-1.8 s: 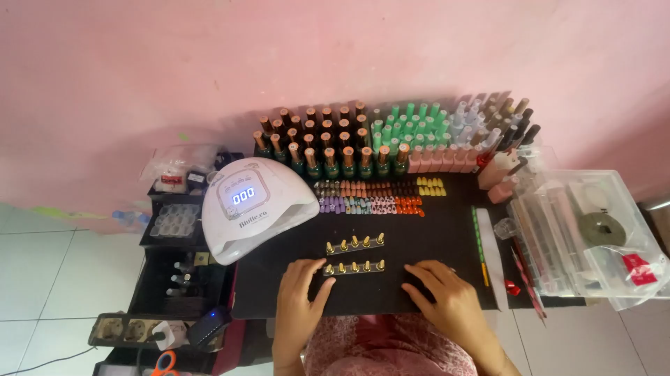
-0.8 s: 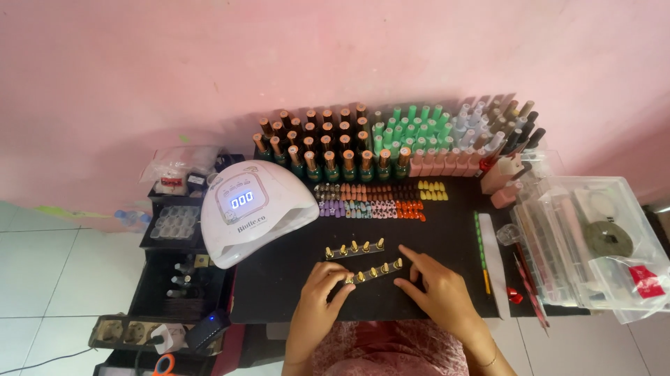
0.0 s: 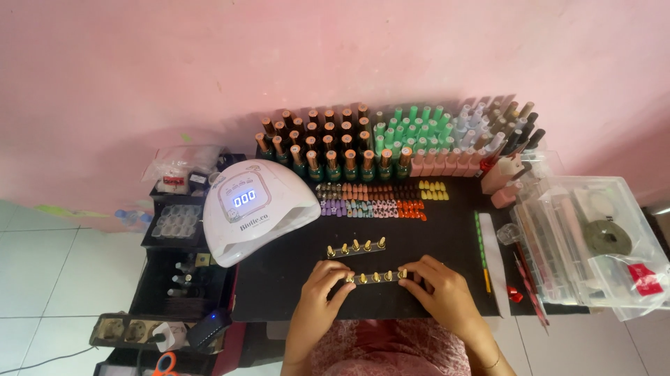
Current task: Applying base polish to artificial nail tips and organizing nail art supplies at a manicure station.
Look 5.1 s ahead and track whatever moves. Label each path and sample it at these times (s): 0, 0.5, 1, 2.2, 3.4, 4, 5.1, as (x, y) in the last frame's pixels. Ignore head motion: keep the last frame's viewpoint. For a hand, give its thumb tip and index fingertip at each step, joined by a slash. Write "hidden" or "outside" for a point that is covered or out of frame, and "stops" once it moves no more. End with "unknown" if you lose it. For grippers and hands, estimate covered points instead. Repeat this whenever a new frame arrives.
right hand: (402, 283)/(399, 270) (412, 287)/(406, 264) (398, 213)/(406, 221) (369, 184)/(384, 188) (407, 176)/(401, 181) (407, 181)/(408, 187) (404, 180)/(406, 188)

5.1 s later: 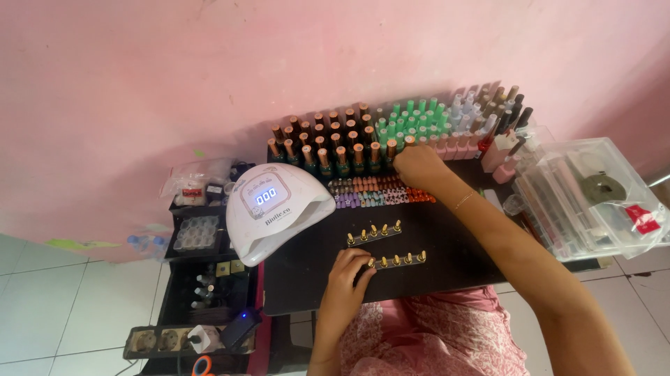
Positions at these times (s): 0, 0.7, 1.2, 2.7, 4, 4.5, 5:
right hand: (409, 169)/(413, 176) (410, 169)/(408, 175) (408, 170)/(403, 172) (436, 158)/(440, 166) (411, 169)/(412, 171) (398, 193)/(402, 204) (389, 232)/(390, 241)

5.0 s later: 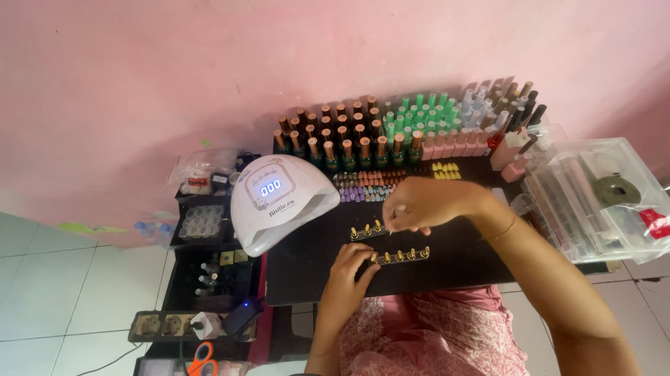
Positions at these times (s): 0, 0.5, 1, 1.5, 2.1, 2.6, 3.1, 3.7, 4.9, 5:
right hand: (391, 227)/(392, 237) (375, 249)/(392, 257) (376, 250)/(389, 260) (376, 250)/(388, 260) (371, 243)/(374, 252) (366, 265)/(378, 261) (384, 247)/(384, 262) (419, 171)/(415, 179) (413, 159)/(416, 166) (414, 160)/(415, 167)

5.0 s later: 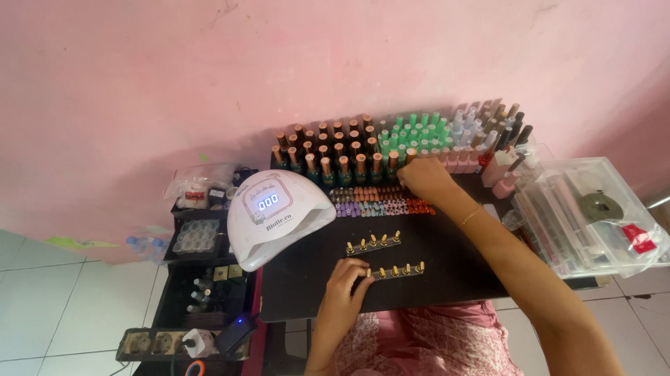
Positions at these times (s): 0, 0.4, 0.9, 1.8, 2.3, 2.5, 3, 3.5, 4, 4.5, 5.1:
right hand: (408, 177)/(410, 183) (412, 178)/(411, 183) (416, 181)/(422, 184) (388, 181)/(391, 191) (387, 183)/(393, 190) (380, 188)/(392, 192) (381, 185)/(396, 188) (379, 186)/(394, 194) (381, 185)/(390, 195) (375, 183)/(384, 192) (365, 238)/(363, 240)

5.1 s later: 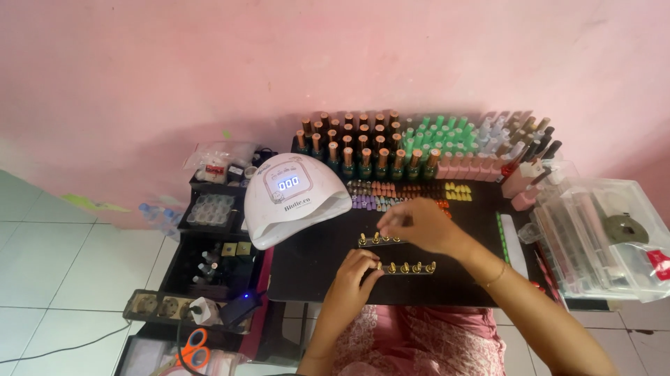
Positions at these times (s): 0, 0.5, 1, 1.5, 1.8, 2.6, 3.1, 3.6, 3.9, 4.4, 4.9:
dark brown artificial nail tip: (381, 233) (379, 260) (379, 261) (379, 263) (379, 264) (382, 269) stops
dark brown artificial nail tip: hidden hidden hidden hidden hidden hidden hidden (402, 213) (398, 261) (392, 266) (390, 266)
left hand: (383, 271)/(375, 275) (384, 270)/(379, 273) (385, 269)/(377, 275) (384, 270)/(378, 276) (385, 270)/(378, 277) (386, 271)/(378, 277) (385, 271)/(379, 276) (388, 274)/(385, 259) (402, 277)/(393, 269) stops
right hand: (381, 231)/(379, 233) (381, 259)/(380, 264) (381, 259)/(380, 267) (382, 261)/(380, 268) (383, 261)/(382, 269) (407, 183)/(412, 189) (405, 185)/(414, 187) (401, 206)/(401, 216) (398, 257)/(403, 267) (394, 260)/(400, 271) (396, 259)/(395, 270)

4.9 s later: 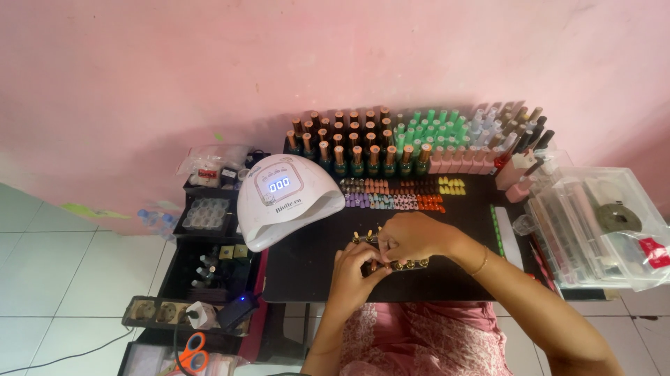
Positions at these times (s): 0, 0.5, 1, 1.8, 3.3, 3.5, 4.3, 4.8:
left hand: (393, 269)/(386, 267) (394, 270)/(385, 267) (393, 267)/(387, 269) (392, 266)/(387, 269) (408, 272)/(397, 262) (407, 269)/(399, 265) stops
right hand: (390, 254)/(389, 265) (385, 258)/(393, 262) (420, 170)/(419, 185) (402, 180)/(405, 182) (417, 250)/(429, 256) (415, 252)/(428, 256) (401, 253)/(417, 253) (399, 260)/(410, 265)

